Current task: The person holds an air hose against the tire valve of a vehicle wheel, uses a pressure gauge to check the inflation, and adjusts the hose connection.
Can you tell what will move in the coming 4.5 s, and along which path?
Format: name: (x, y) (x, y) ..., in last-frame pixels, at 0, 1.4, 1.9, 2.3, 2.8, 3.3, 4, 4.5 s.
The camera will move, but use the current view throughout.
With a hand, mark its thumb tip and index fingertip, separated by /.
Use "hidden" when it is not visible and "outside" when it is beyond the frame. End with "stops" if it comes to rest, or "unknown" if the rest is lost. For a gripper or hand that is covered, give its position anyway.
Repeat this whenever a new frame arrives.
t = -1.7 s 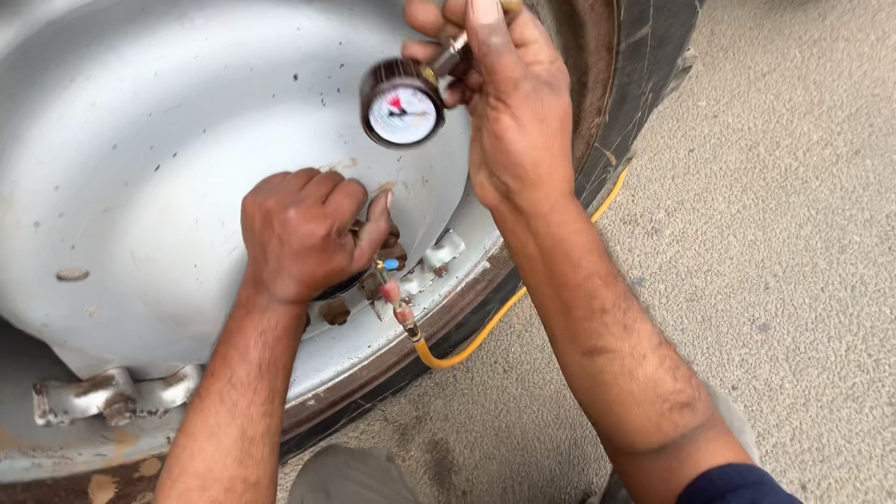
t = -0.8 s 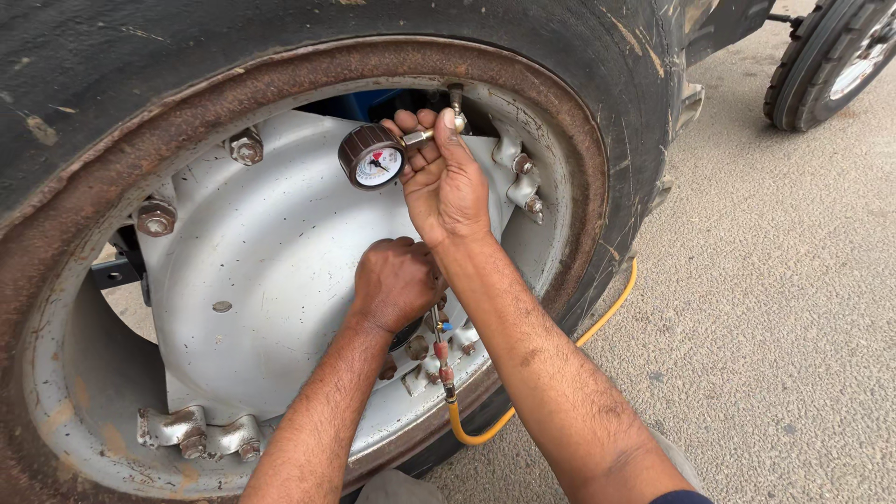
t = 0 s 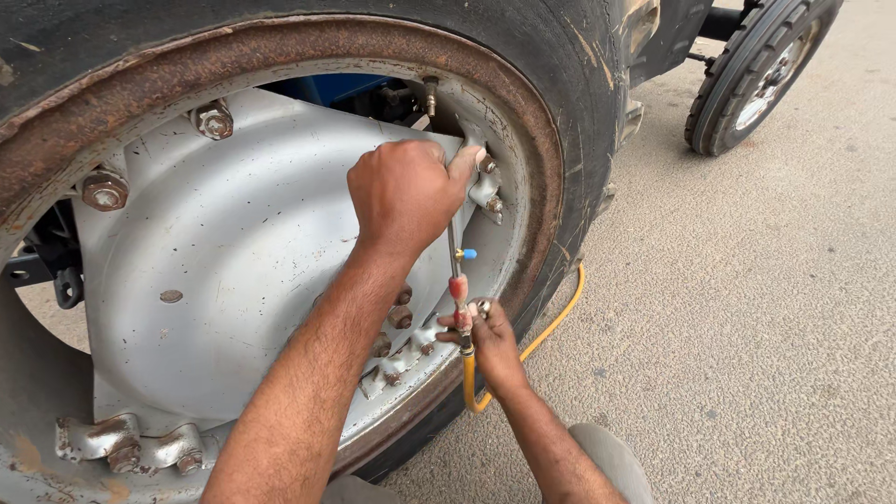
black dial pressure gauge: (473, 316) (481, 339) (477, 337) (478, 342) (476, 344) stops
yellow air hose with red-grip inflator: (462, 311) (478, 259) (477, 253) stops
left hand: (478, 154)/(434, 188) (432, 150)/(368, 137) unknown
right hand: (474, 305)/(463, 307) (505, 322)/(495, 328) (507, 316)/(495, 325) (509, 329)/(492, 333) (507, 334)/(492, 338) (503, 328)/(490, 336) stops

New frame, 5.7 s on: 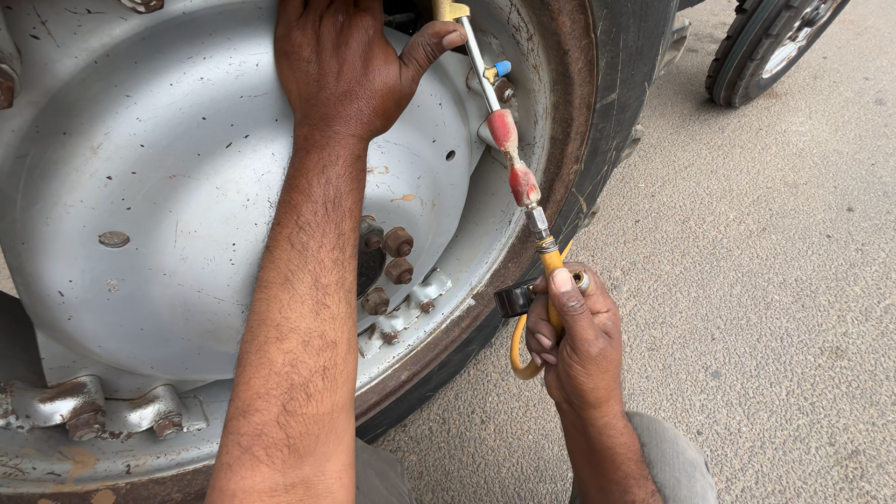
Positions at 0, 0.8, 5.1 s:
black dial pressure gauge: (515, 300) (501, 301) (485, 289)
yellow air hose with red-grip inflator: (522, 183) (515, 188) (499, 188)
right hand: (563, 278)/(544, 288) (549, 281)/(529, 294) (526, 280)/(507, 287)

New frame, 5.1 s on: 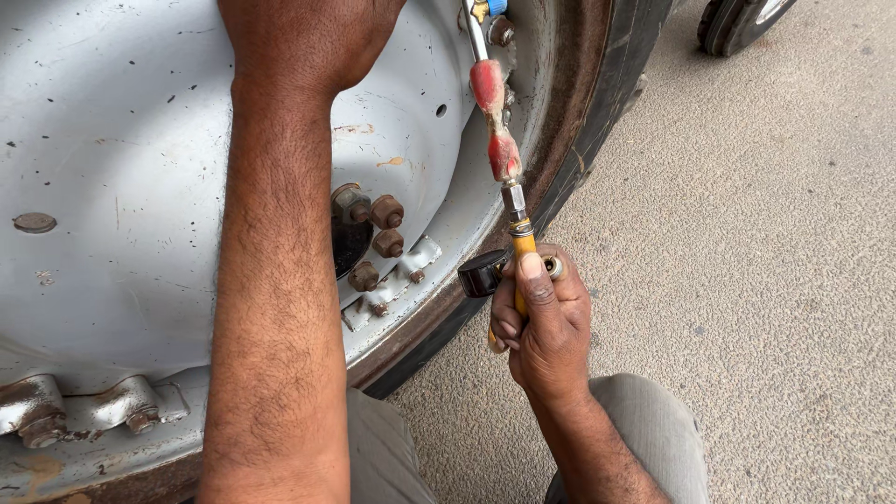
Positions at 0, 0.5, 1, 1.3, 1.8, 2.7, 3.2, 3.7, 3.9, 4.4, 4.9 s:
black dial pressure gauge: (486, 273) (465, 281) (472, 288) (478, 290) (476, 289) (470, 291) (472, 289) (486, 277) (493, 274) (492, 277) (486, 278)
right hand: (535, 264)/(510, 271) (517, 279)/(494, 286) (520, 280)/(496, 290) (525, 278)/(501, 291) (527, 275)/(502, 290) (524, 272)/(498, 286) (525, 271)/(501, 285) (531, 258)/(512, 275) stops

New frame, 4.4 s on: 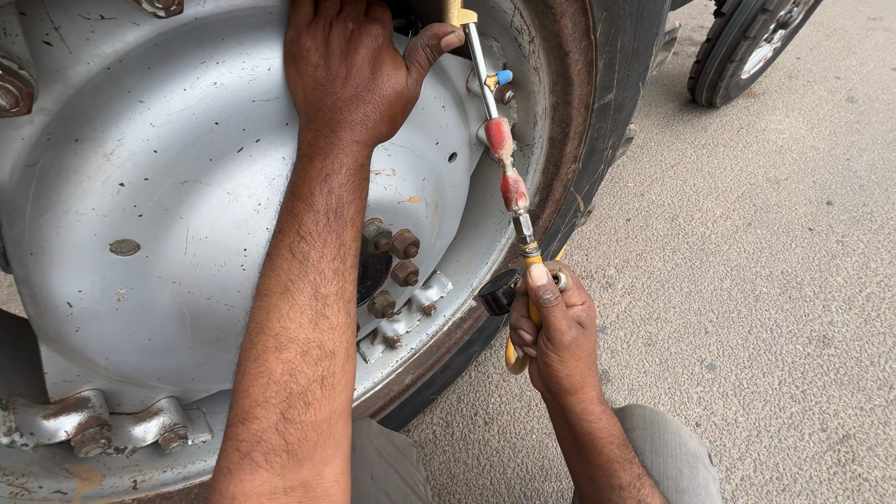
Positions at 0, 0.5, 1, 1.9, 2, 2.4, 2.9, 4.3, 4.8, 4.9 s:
left hand: (455, 48)/(381, 1) (452, 47)/(373, 0) (448, 50)/(369, 22) (417, 61)/(361, 22) (416, 61)/(361, 20) (415, 59)/(355, 31) (434, 44)/(375, 2) (449, 48)/(387, 8) stops

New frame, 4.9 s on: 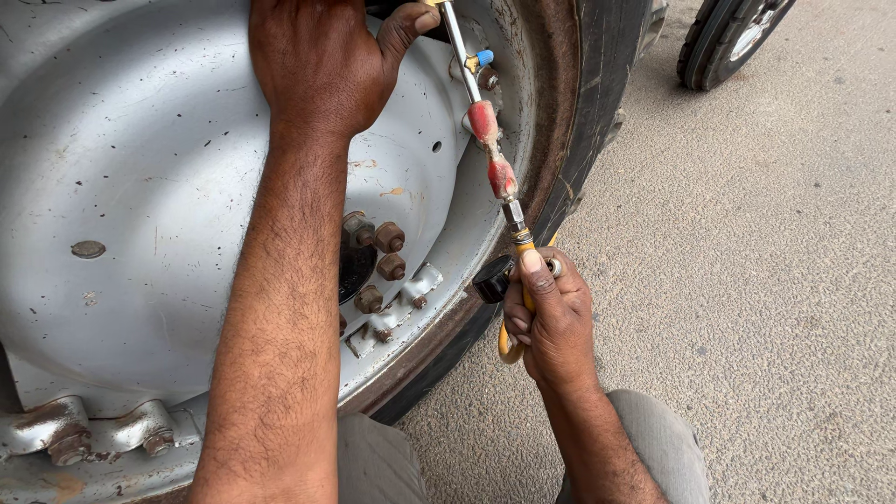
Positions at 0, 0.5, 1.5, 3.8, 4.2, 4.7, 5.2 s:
left hand: (430, 32)/outside (428, 30)/outside (433, 29)/(350, 23) unknown

